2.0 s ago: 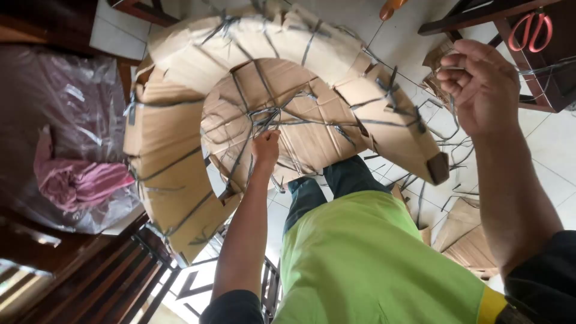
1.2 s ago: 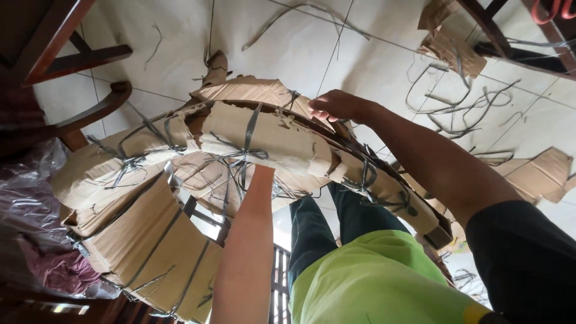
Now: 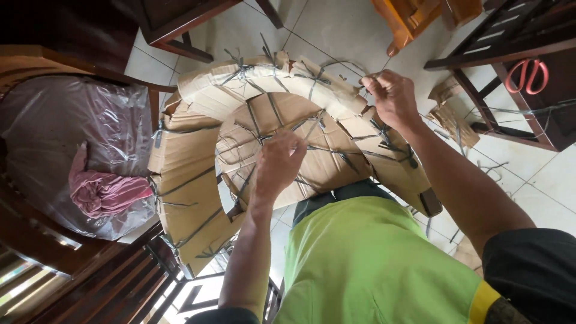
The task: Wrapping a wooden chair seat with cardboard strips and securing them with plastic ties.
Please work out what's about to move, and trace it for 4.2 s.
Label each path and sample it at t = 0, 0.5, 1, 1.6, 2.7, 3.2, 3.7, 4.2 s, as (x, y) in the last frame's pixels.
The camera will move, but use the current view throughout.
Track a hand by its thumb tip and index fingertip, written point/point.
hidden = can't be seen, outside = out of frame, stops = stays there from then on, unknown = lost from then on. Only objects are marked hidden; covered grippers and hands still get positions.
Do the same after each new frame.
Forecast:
grey plastic tie: (347, 65) (355, 84) (355, 92) (351, 94) (374, 92) (374, 87) (346, 92) (355, 80)
left hand: (307, 140)/(306, 150) (352, 102)/(353, 90) (362, 103)/(360, 96) (354, 101)/(357, 99) (355, 96)/(358, 92) (344, 102)/(340, 97) (353, 98)/(352, 95) (336, 95)/(324, 84)
right hand: (367, 78)/(365, 84) (365, 87)/(365, 87) (360, 96)/(358, 98) (355, 101)/(351, 97) (381, 74)/(387, 81) (387, 65)/(393, 70) (350, 99)/(361, 98) (360, 74)/(365, 75)

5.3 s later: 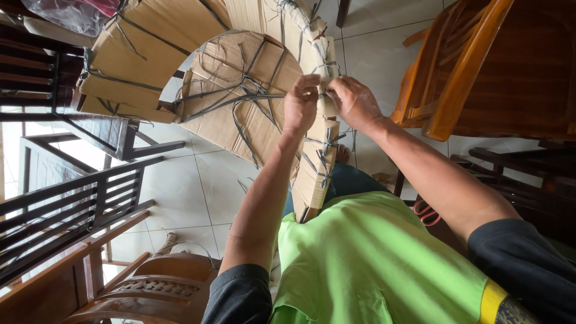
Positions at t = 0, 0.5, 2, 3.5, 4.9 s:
grey plastic tie: (323, 90) (329, 91) (329, 98) (338, 96) (339, 91)
left hand: (315, 92)/(321, 77) (327, 97)/(327, 92) (320, 107)/(321, 102) (322, 96)/(324, 102) (333, 92)/(330, 88)
right hand: (329, 92)/(329, 92) (328, 92)/(332, 87) (334, 96)/(336, 105) (354, 93)/(354, 98) (341, 89)/(344, 93)

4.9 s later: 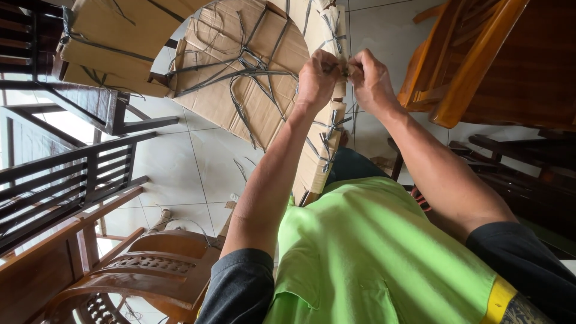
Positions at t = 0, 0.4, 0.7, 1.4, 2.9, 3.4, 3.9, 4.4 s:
cardboard-wrapped wooden chair: (241, 58) (241, 58) (241, 58) (241, 58) (241, 58) (229, 75) (227, 75) (232, 66)
grey plastic tie: (346, 68) (341, 64) (341, 65) (338, 69) (333, 72) stops
left hand: (340, 69)/(337, 64) (341, 74)/(329, 51) (336, 75)/(331, 48) (330, 71)/(331, 76) (257, 160)/(254, 160) (250, 201)/(251, 199) (226, 229)/(231, 229) (194, 203)/(202, 204)
right hand: (349, 66)/(352, 71) (347, 67)/(344, 65) (345, 67)/(344, 68) (342, 74)/(340, 76) (367, 110)/(365, 108) (322, 144)/(345, 129) (323, 139)/(342, 128) (325, 141)/(341, 132)

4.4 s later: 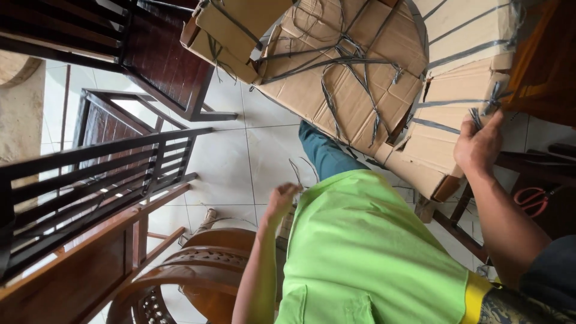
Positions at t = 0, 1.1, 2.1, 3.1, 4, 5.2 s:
grey plastic tie: (323, 79) (331, 74) (333, 5) outside outside (253, 19)
left hand: (300, 186)/(304, 189) (231, 8)/outside outside outside outside outside
right hand: (470, 118)/(492, 107) (349, 76)/(364, 68) (309, 35)/(303, 9) outside outside (280, 39)/(282, 52)

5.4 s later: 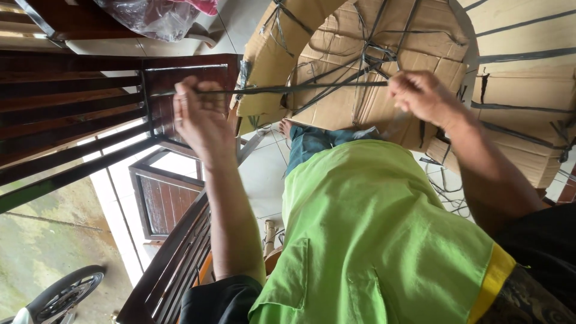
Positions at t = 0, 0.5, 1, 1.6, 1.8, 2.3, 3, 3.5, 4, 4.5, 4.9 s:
grey plastic tie: (288, 88) (287, 85) (285, 90) (329, 125) (321, 97) (321, 113) (326, 95) (330, 102) stops
left hand: (179, 89)/(192, 80) (136, 100)/(142, 90) (113, 112)/(115, 102) (235, 104)/(245, 100) (312, 112)/(320, 124) (327, 121)/(333, 135) (327, 105)/(326, 109) (329, 105)/(332, 112) (337, 115)/(327, 111) (341, 110)/(338, 112) (335, 108)/(334, 111)
right hand: (395, 83)/(396, 97) (439, 58)/(438, 75) (452, 57)/(449, 71) (422, 79)/(422, 67) (377, 70)/(367, 55) (327, 114)/(327, 115) (340, 98)/(342, 104) (338, 110)/(343, 114) (340, 110)/(339, 111) (337, 104)/(334, 92) (336, 102)/(339, 96)

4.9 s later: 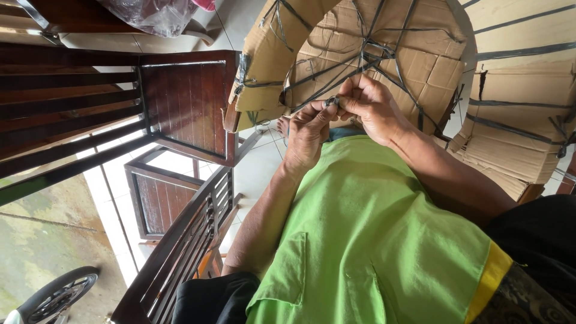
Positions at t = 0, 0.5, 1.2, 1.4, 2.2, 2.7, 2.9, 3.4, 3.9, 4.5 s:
grey plastic tie: (331, 102) (329, 103) (335, 98) (336, 100) (334, 105) (333, 104) (335, 104) (333, 111) (346, 114) (342, 113)
left hand: (335, 105)/(334, 107) (336, 106)/(336, 107) (338, 110)/(340, 106) (332, 111)/(338, 107) (331, 111)/(334, 112) (333, 112)/(338, 111) (334, 112)/(340, 111) (339, 112)/(345, 118) (343, 119)/(350, 124) (340, 114)/(346, 121)
right hand: (336, 98)/(339, 92) (335, 100)/(333, 97) (340, 93)/(341, 95) (337, 93)/(340, 96) (334, 97)/(339, 99) (335, 96)/(336, 100) (333, 95)/(334, 100) (334, 104)/(340, 107) (343, 99)/(353, 109) (342, 107)/(350, 110)

